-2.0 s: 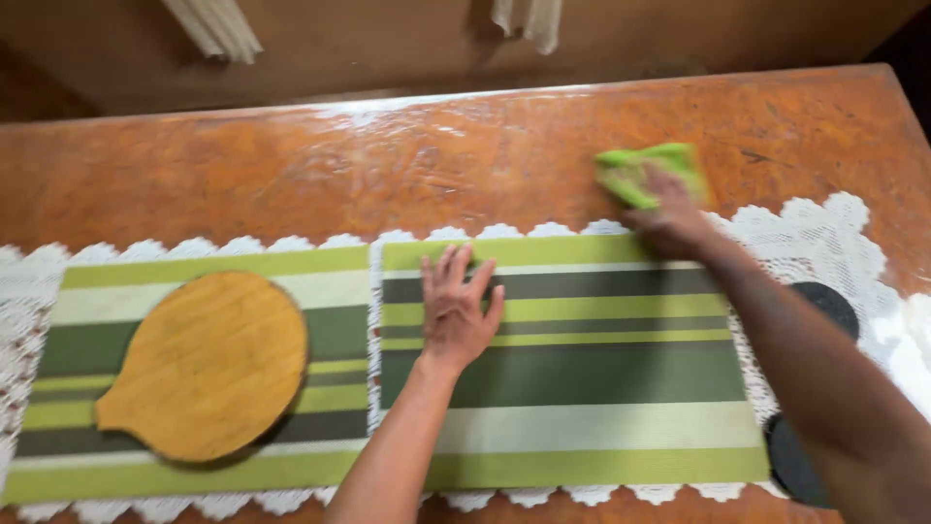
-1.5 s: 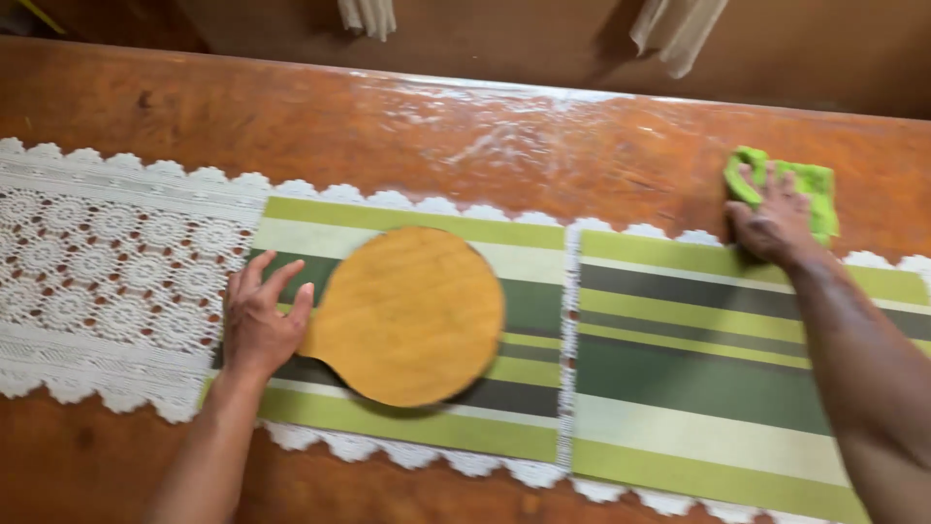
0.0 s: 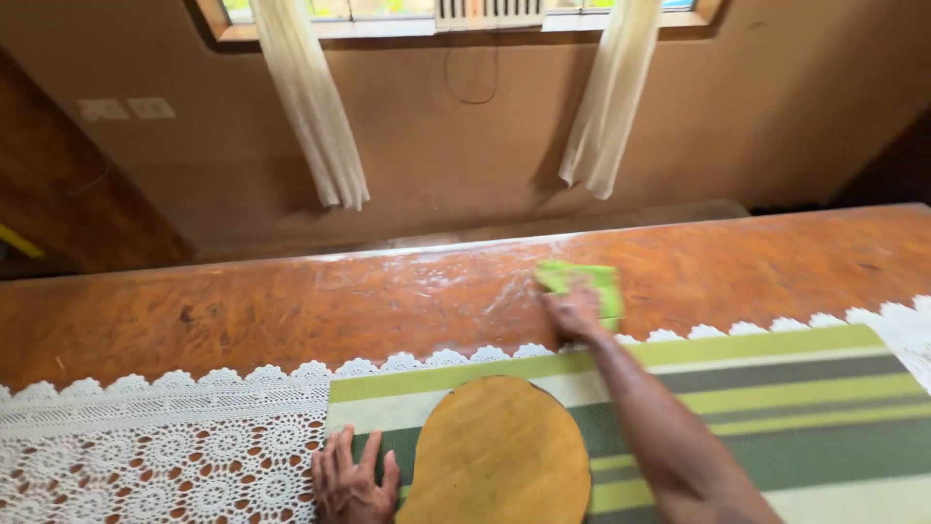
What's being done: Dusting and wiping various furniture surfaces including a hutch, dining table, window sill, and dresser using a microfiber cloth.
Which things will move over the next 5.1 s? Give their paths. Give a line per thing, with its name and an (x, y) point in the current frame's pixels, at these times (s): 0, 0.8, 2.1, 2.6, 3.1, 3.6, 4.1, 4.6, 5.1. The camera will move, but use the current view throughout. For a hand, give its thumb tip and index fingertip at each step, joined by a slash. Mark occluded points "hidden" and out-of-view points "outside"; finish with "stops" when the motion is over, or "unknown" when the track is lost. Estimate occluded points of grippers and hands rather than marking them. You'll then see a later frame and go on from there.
green microfiber cloth: (579, 291) outside outside hidden outside outside outside outside (790, 202)
left hand: (393, 457)/(377, 428) outside outside outside outside outside outside outside (831, 210)/(824, 221)
right hand: (559, 301)/(575, 274) outside unknown

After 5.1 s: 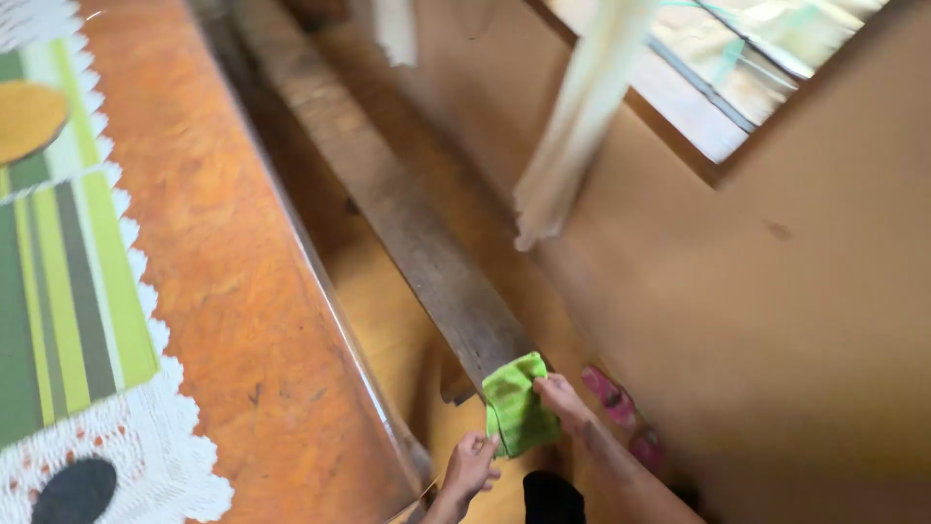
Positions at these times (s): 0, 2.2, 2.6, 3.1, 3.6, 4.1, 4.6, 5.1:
green microfiber cloth: (519, 403) (688, 117) (693, 115) (623, 50) (608, 45) (703, 79) (621, 53) (723, 123)
cream lace curtain with rope tie: (585, 109) (585, 109) (576, 11) (548, 49) (584, 76) (598, 76) (574, 70) (535, 70)
left hand: (496, 438)/(492, 443) (526, 247)/(522, 248) (625, 101)/(595, 73) outside outside outside (548, 7)/(551, 10) (536, 6)/(541, 8)
right hand: (534, 386)/(524, 389) (662, 142)/(678, 121) (653, 130)/(679, 94) (589, 70)/(605, 30) (565, 28)/(571, 21) (681, 98)/(714, 68) (614, 58)/(610, 62) (693, 122)/(733, 102)

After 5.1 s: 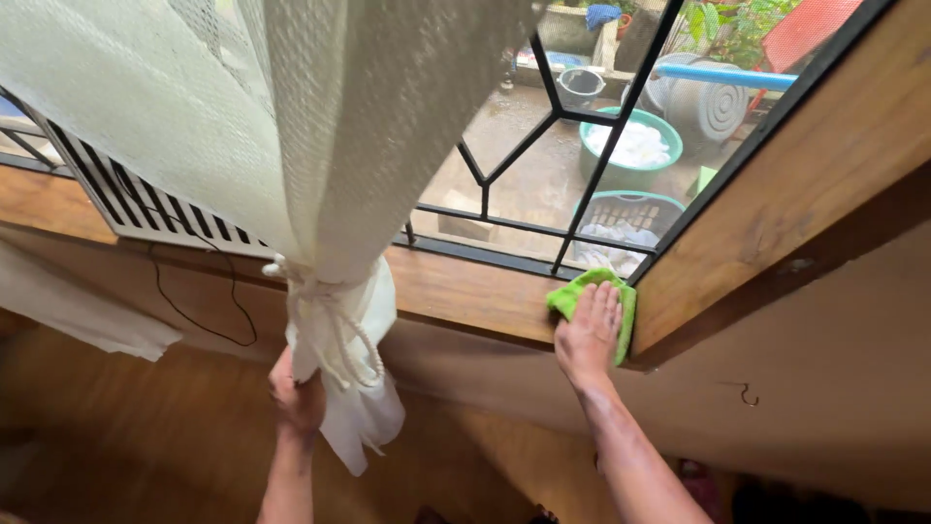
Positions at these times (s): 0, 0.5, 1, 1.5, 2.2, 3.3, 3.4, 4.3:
green microfiber cloth: (596, 306) (616, 292) (468, 305) hidden hidden (418, 268) (474, 260) (303, 264)
cream lace curtain with rope tie: (332, 277) (356, 289) (369, 291) (355, 288) (368, 288) (471, 222) (504, 228) (484, 310)
left hand: (318, 352)/(322, 338) (348, 368)/(354, 362) (342, 372)/(352, 347) (329, 375)/(341, 357) (337, 380)/(353, 352) (490, 423)/(490, 391) (465, 439)/(466, 410) (129, 267)/(140, 269)
right hand: (567, 316)/(587, 280) (593, 311)/(602, 276) (444, 313)/(427, 292) (456, 297)/(447, 282) (400, 296)/(394, 284) (436, 305)/(424, 281) (488, 278)/(478, 265) (323, 292)/(319, 264)

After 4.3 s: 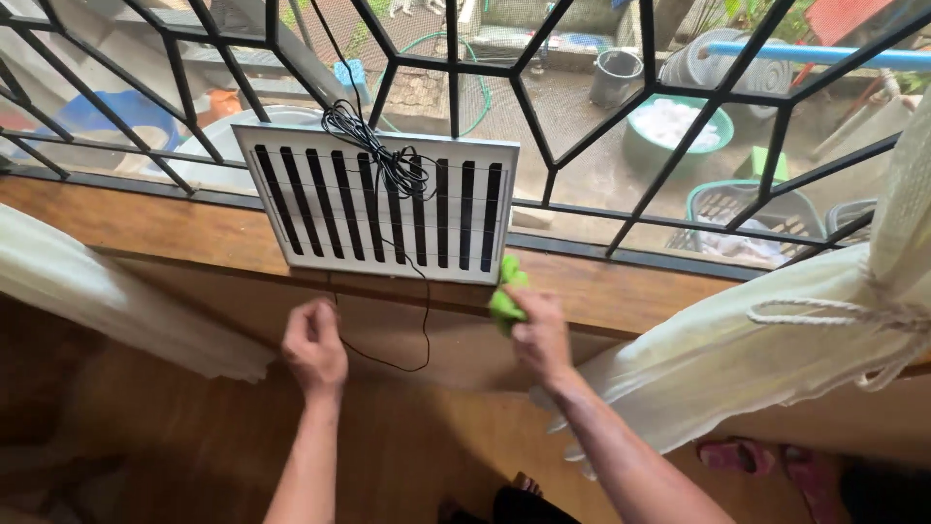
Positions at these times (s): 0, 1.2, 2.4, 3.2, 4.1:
green microfiber cloth: (508, 293) (550, 260) (383, 265) (295, 251) (333, 426)
small solar panel with black cable: (381, 204) (306, 161) (303, 136) (329, 150) (383, 205)
left hand: (324, 307)/(328, 308) (200, 149)/(222, 170) (208, 124)/(227, 156) (247, 139)/(262, 168) (298, 196)/(304, 223)
right hand: (536, 323)/(525, 291) (544, 284)/(548, 251) (373, 257)/(375, 236) (280, 261)/(281, 251) (332, 425)/(334, 412)

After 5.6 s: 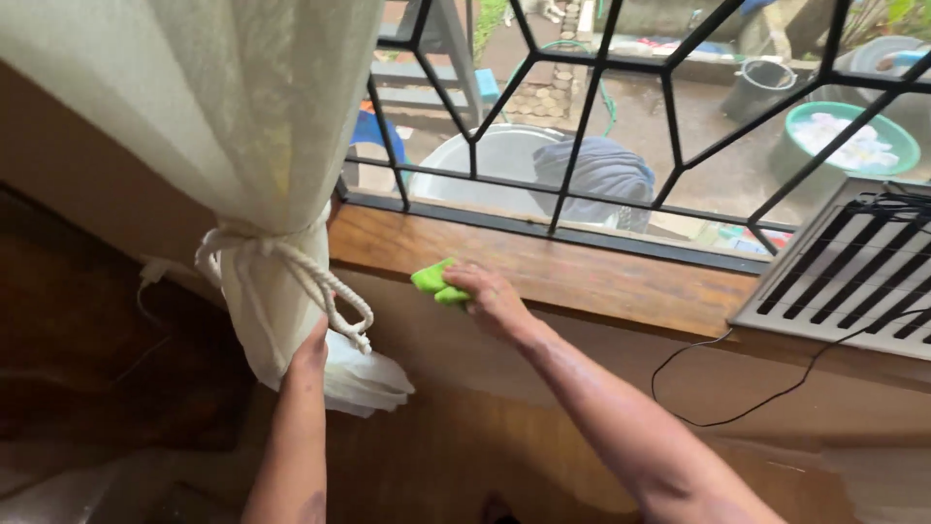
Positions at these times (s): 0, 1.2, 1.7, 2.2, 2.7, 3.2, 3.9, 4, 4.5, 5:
green microfiber cloth: (441, 282) hidden hidden (654, 325) (576, 312) outside outside outside outside hidden
cream lace curtain with rope tie: (269, 226) (275, 320) (244, 322) (209, 294) (209, 294) (209, 294) hidden hidden hidden hidden
left hand: (331, 302)/(299, 278) (214, 345)/(237, 322) (250, 336)/(260, 324) (349, 320)/(354, 315) (427, 322)/(432, 318) (734, 470)/(739, 472) outside outside outside unknown
right hand: (474, 285)/(460, 272) (348, 290)/(330, 278) (353, 296)/(341, 292) (620, 355)/(614, 341) (551, 348)/(545, 332) (926, 522)/(857, 509) outside outside outside unknown

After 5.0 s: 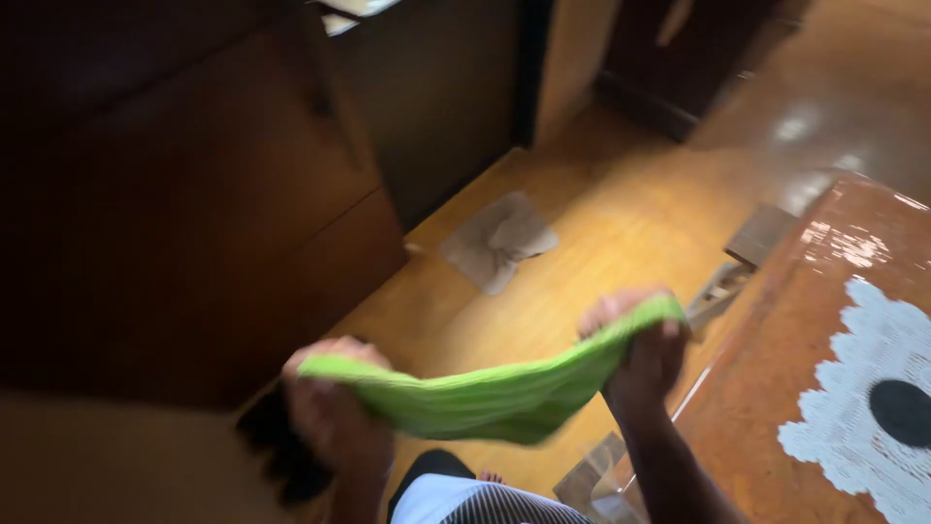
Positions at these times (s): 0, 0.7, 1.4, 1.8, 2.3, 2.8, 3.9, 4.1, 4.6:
green microfiber cloth: (487, 396) (594, 186) (750, 72) outside outside outside outside outside outside
left hand: (330, 363)/(353, 350) (603, 143)/(587, 159) (747, 39)/(727, 60) outside outside outside outside outside outside
right hand: (576, 312)/(568, 305) (639, 187)/(599, 175) (791, 57)/(766, 60) outside outside outside outside outside outside

